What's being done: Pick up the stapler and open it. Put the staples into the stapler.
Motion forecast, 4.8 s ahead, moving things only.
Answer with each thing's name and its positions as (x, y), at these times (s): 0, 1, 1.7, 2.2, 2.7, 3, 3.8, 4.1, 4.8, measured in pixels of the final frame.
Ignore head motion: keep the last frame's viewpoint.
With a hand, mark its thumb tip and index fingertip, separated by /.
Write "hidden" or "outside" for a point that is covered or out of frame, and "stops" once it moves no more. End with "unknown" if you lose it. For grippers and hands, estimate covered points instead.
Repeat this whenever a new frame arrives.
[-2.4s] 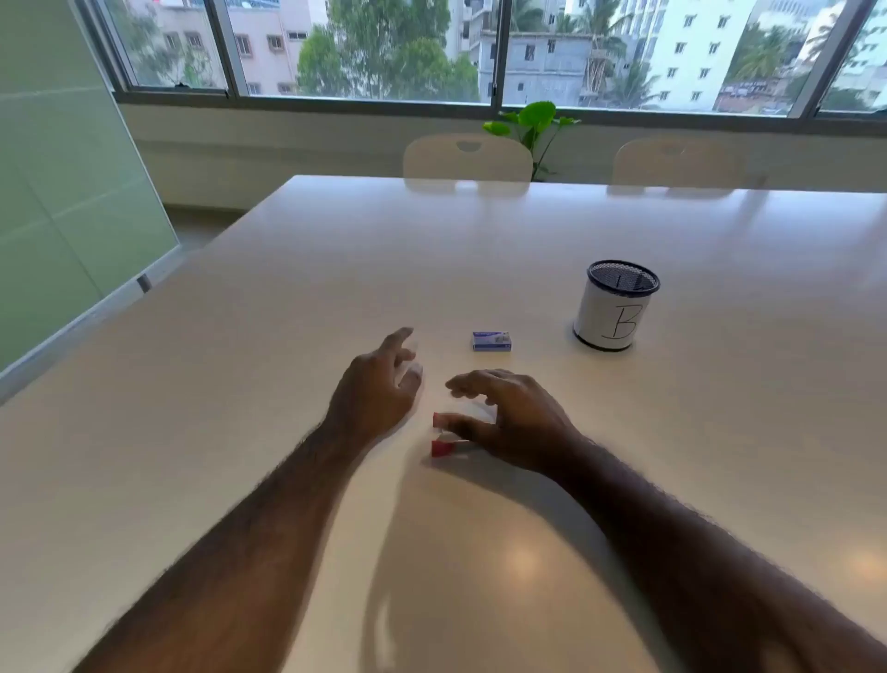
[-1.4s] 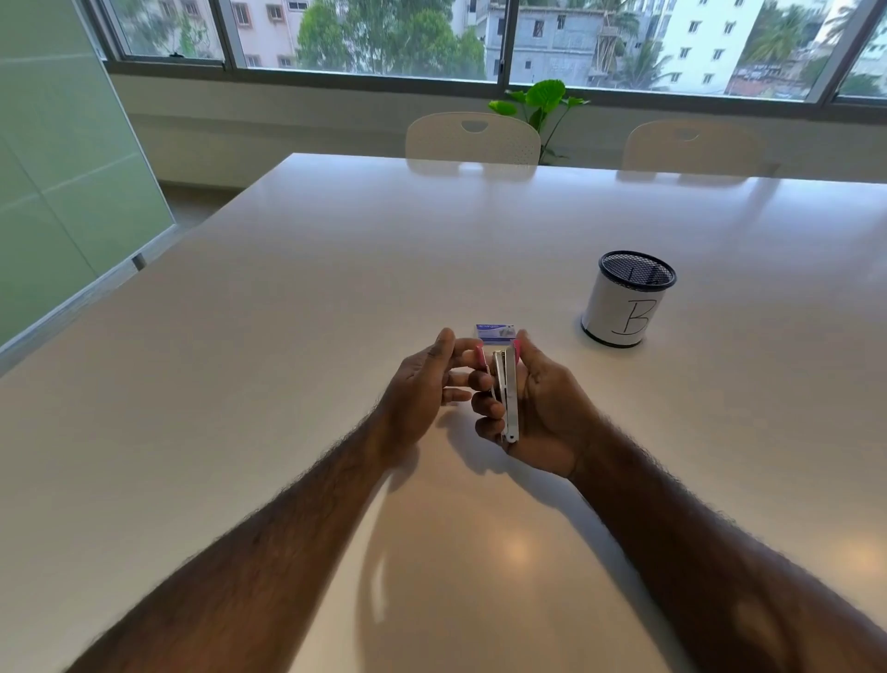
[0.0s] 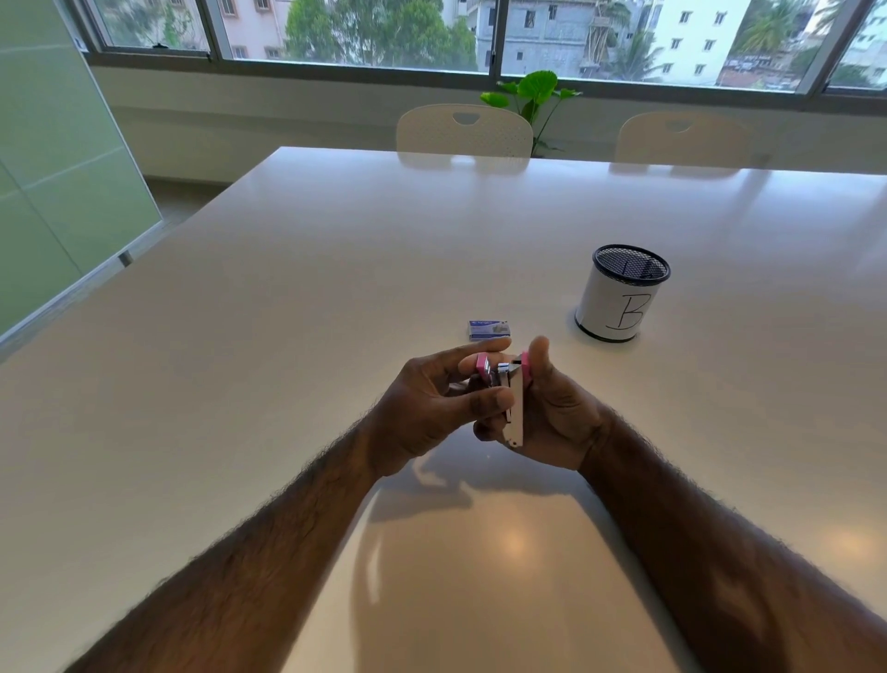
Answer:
metal stapler with red tips: (507, 397) (483, 376) (433, 406) (440, 438) (439, 444) (439, 443) (437, 444) (434, 438) (427, 430)
left hand: (504, 398)/(505, 347) (441, 334)/(472, 347) (408, 343)/(449, 360) (434, 333)/(467, 367) (439, 332)/(468, 363) (435, 327)/(464, 365) (431, 328)/(469, 351) (423, 324)/(466, 344) (426, 312)/(456, 338)
right hand: (530, 340)/(454, 370) (469, 337)/(454, 375) (436, 415)/(453, 422) (458, 363)/(455, 357) (440, 375)/(443, 377) (442, 374)/(447, 376) (448, 375)/(433, 340) (444, 383)/(427, 352) (461, 381)/(444, 384)

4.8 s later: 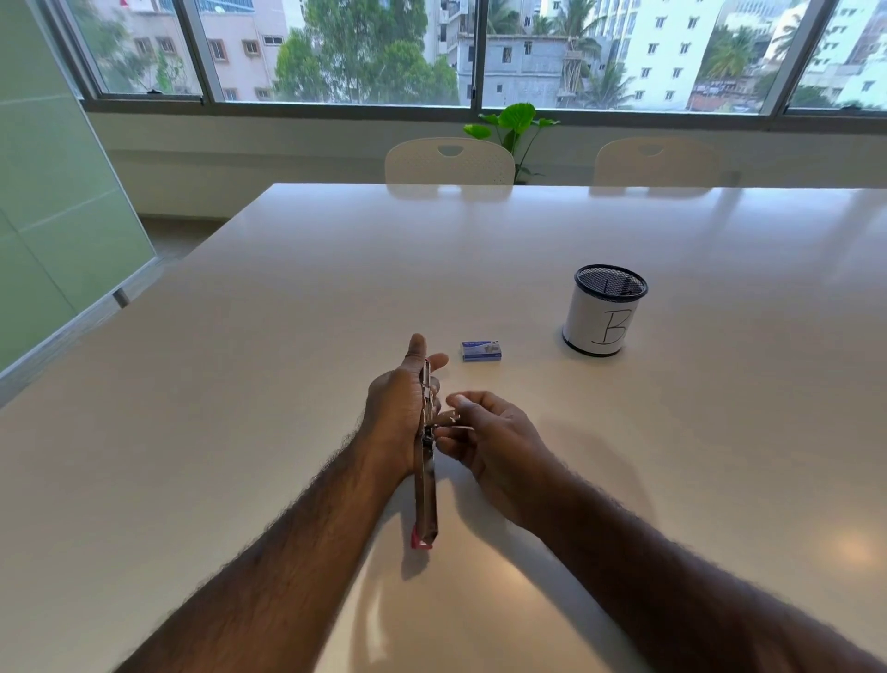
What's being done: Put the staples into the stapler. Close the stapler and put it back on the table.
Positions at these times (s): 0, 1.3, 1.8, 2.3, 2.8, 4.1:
metal stapler with red tips: (425, 450) (440, 399) (445, 423) (437, 444) stops
left hand: (420, 335)/(449, 359) (351, 306)/(389, 336) (395, 387)/(399, 371) (417, 373)/(427, 357) (418, 370)/(404, 347) (431, 344)/(431, 334)
right hand: (456, 399)/(440, 403) (451, 427)/(457, 428) (456, 445)/(478, 440) (431, 420)/(462, 445) (584, 315)/(569, 312) (499, 356)/(496, 330)

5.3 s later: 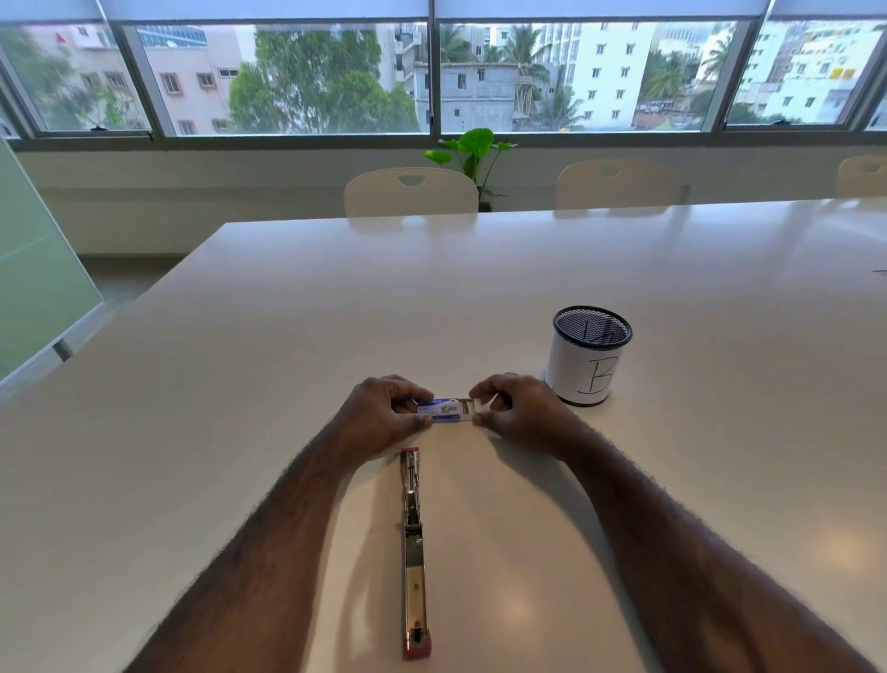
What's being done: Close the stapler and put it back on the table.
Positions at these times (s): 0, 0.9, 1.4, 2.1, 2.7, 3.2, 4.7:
strip of staples: hidden hidden (467, 405) (468, 407) (469, 409) (470, 407) (486, 449)
left hand: (431, 415)/(432, 398) (429, 417)/(431, 398) (430, 418)/(432, 398) (430, 417)/(432, 398) (430, 419)/(434, 400) (434, 417)/(435, 400) (425, 475)/(405, 480)
right hand: (474, 414)/(470, 393) (464, 401)/(482, 410) (468, 403)/(476, 408) (470, 403)/(465, 399) (491, 396)/(496, 410) (465, 396)/(474, 405) (482, 450)/(491, 451)

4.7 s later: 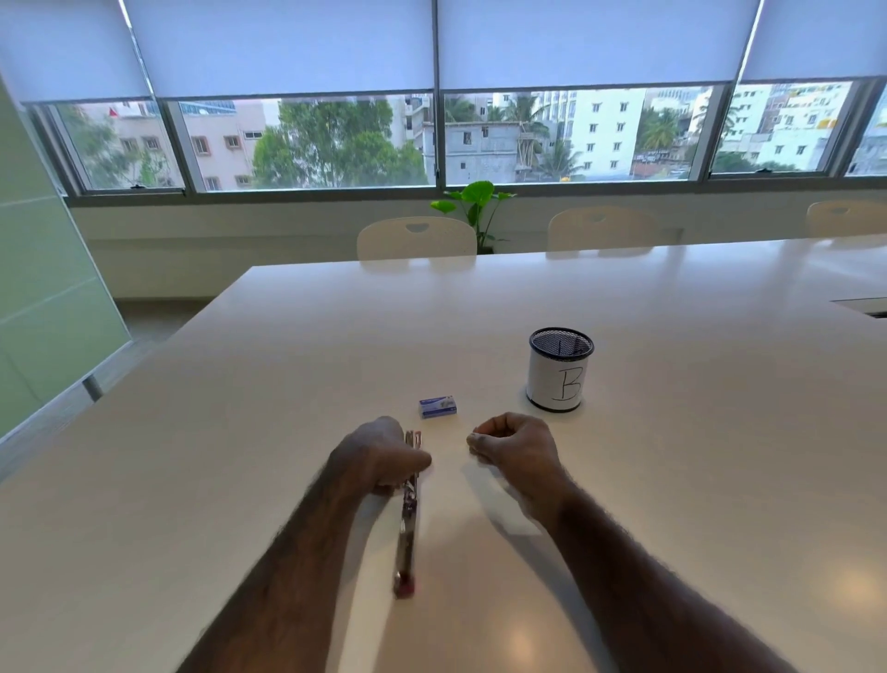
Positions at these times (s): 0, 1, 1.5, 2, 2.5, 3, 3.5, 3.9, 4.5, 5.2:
metal stapler with red tips: (409, 511) (422, 487) (402, 470) (418, 473) (438, 478) (433, 482) (422, 474) (428, 474) (388, 454) (475, 431)
strip of staples: (471, 441) (469, 444) (470, 459) (457, 422) (446, 432) (445, 441) hidden hidden hidden hidden
left hand: (421, 463)/(405, 469) (421, 446)/(423, 447) (420, 431)/(438, 431) (421, 424)/(447, 430) (442, 436)/(469, 440) (443, 449)/(463, 452) (434, 447)/(458, 447) (439, 443)/(453, 442) (394, 426)/(415, 417) (462, 436)/(479, 431)
right hand: (468, 442)/(475, 443) (465, 434)/(470, 438) (462, 465)/(464, 455) (451, 433)/(457, 414) (448, 447)/(447, 420) (448, 445)/(446, 448) (468, 421)/(466, 401) (446, 434)/(438, 431) (391, 506)/(375, 463) (502, 386)/(451, 410)

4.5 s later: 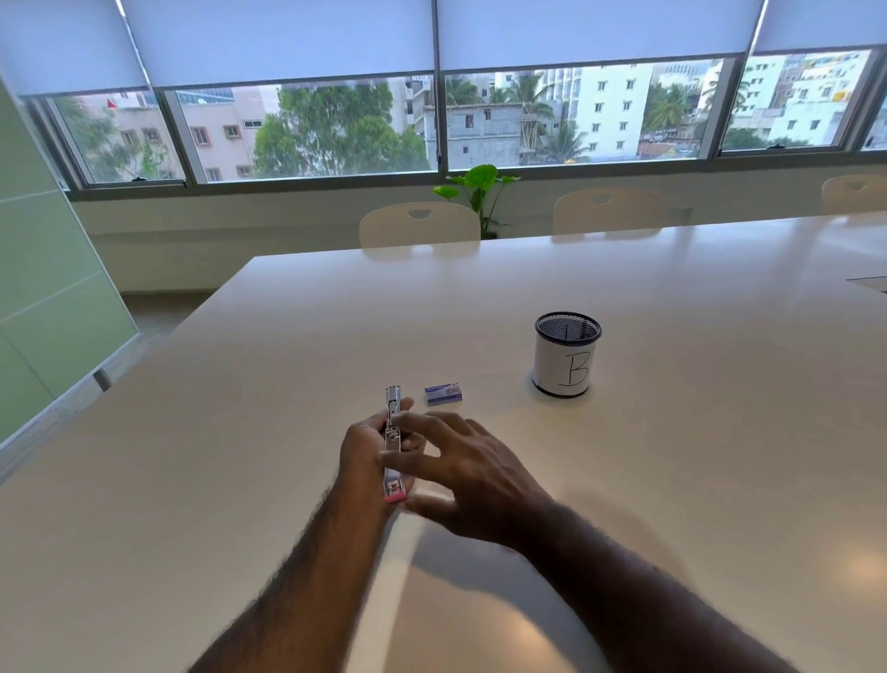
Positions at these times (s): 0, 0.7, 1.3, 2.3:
metal stapler with red tips: (394, 443) (481, 418) (497, 430) (448, 480)
left hand: (399, 414)/(420, 404) (468, 423)/(485, 417) (502, 426)/(507, 423) (451, 505)/(439, 482)
right hand: (397, 494)/(380, 452) (508, 372)/(456, 397) (510, 375)/(472, 405) (467, 472)/(465, 468)

